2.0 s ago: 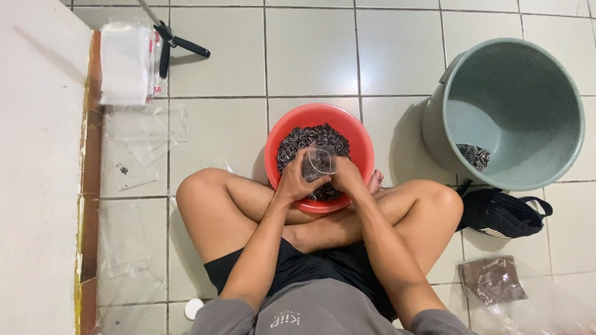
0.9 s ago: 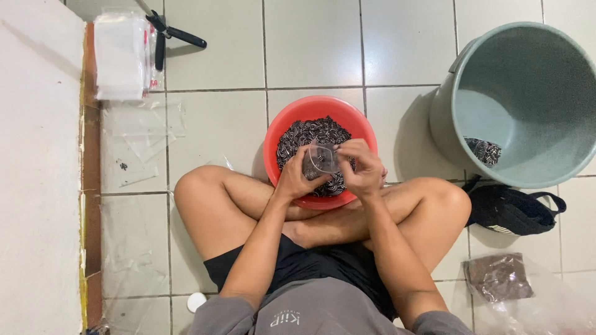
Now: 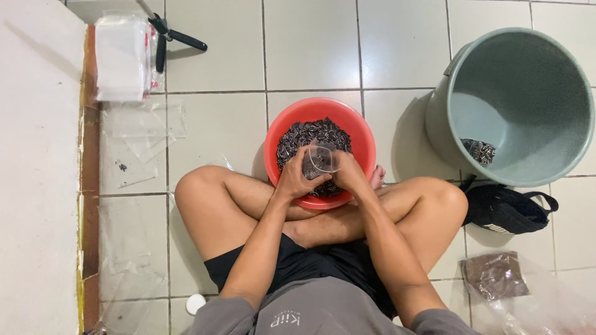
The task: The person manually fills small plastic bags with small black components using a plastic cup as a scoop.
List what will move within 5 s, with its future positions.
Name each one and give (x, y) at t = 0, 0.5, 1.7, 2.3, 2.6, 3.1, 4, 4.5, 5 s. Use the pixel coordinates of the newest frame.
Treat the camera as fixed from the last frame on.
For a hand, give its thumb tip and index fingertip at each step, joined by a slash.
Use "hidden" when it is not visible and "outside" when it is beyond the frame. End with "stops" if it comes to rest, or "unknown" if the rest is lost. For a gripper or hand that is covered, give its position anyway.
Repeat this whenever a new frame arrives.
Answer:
right hand: (328, 170)/(325, 166) (338, 151)/(333, 142) (337, 150)/(334, 142) (329, 158)/(323, 153) (348, 143)/(335, 136) (333, 174)/(331, 164) (345, 144)/(347, 129) (333, 170)/(331, 165) (341, 148)/(341, 140)

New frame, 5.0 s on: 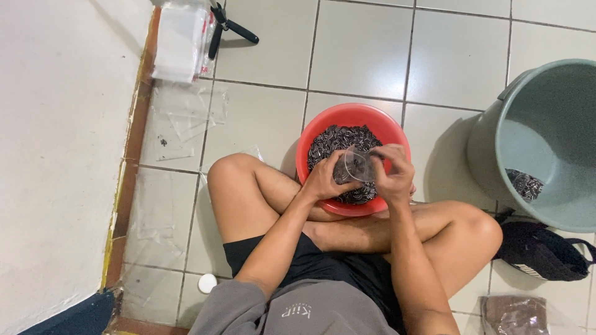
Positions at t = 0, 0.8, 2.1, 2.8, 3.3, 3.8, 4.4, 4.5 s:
small clear zip bag of black seeds: (354, 167) (351, 169) (349, 168) (350, 168) (350, 167) (348, 169) (347, 180) (346, 178)
left hand: (363, 190)/(352, 154) (362, 188)/(353, 157) (361, 188)/(348, 151) (362, 188)/(348, 152) (361, 189)/(348, 152) (358, 195)/(341, 146) outside outside
right hand: (373, 156)/(374, 148) (358, 187)/(358, 165) (361, 163)/(357, 158) (367, 162)/(367, 157) (360, 164)/(364, 159) (367, 165)/(359, 151) (361, 166)/(356, 156) (360, 165)/(355, 155)

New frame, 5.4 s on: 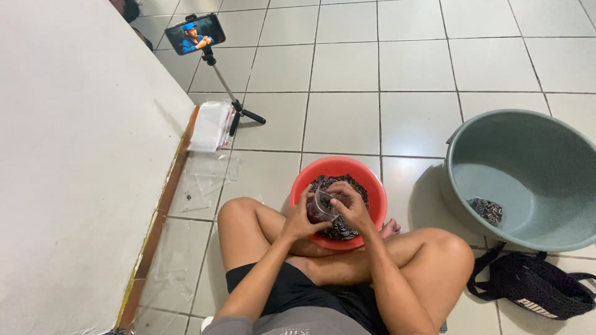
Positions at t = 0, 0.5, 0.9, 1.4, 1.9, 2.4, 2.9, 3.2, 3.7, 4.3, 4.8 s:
left hand: (332, 228)/(311, 187) (332, 227)/(320, 199) (332, 231)/(323, 204) stops
right hand: (331, 198)/(327, 190) (339, 210)/(339, 200) (339, 221)/(337, 216) (336, 204)/(334, 199) (330, 201)/(328, 192) (340, 221)/(342, 209) (341, 214)/(338, 211) (341, 194)/(340, 189) (339, 196)/(333, 189) (345, 220)/(341, 215) (338, 193)/(336, 187)

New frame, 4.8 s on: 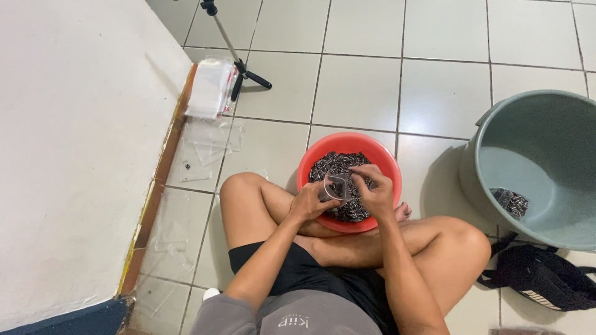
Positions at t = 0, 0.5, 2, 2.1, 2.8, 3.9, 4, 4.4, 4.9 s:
right hand: (352, 176)/(351, 169) (356, 179)/(356, 168) (354, 209)/(354, 202) (354, 209)/(353, 202) (352, 193)/(349, 186) (347, 183)/(339, 179) (353, 177)/(343, 173) (355, 207)/(354, 195) (346, 204)/(350, 199)

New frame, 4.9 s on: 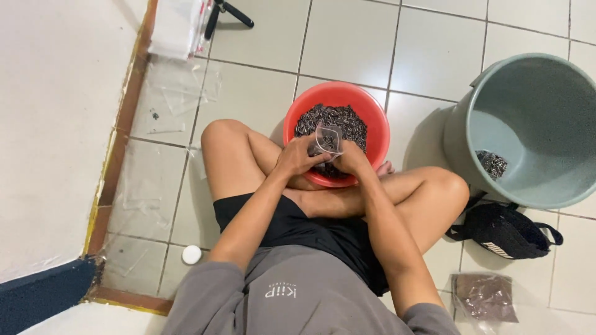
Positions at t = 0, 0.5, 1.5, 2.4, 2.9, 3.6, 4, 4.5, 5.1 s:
right hand: (328, 158)/(331, 154) (342, 151)/(336, 146) (328, 164)/(336, 151) (345, 135)/(345, 130) (343, 168)/(346, 153) (343, 155)/(339, 152) (346, 136)/(341, 132) (338, 166)/(339, 151) (343, 151)/(339, 144)

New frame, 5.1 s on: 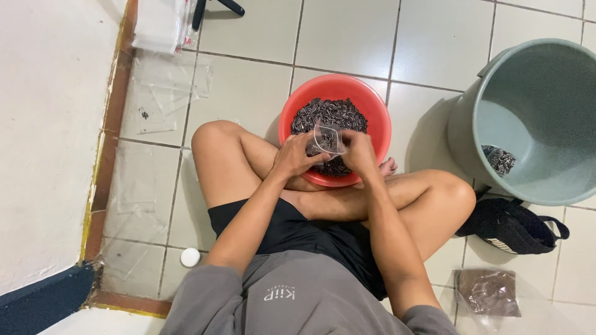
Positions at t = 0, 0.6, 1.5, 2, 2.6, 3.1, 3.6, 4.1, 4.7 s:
right hand: (340, 145)/(336, 138) (354, 128)/(345, 124) (340, 159)/(337, 157) (345, 130)/(343, 124) (342, 145)/(343, 130) (336, 159)/(337, 157) (351, 124)/(351, 118) (350, 131)/(350, 117) (330, 160)/(333, 153)

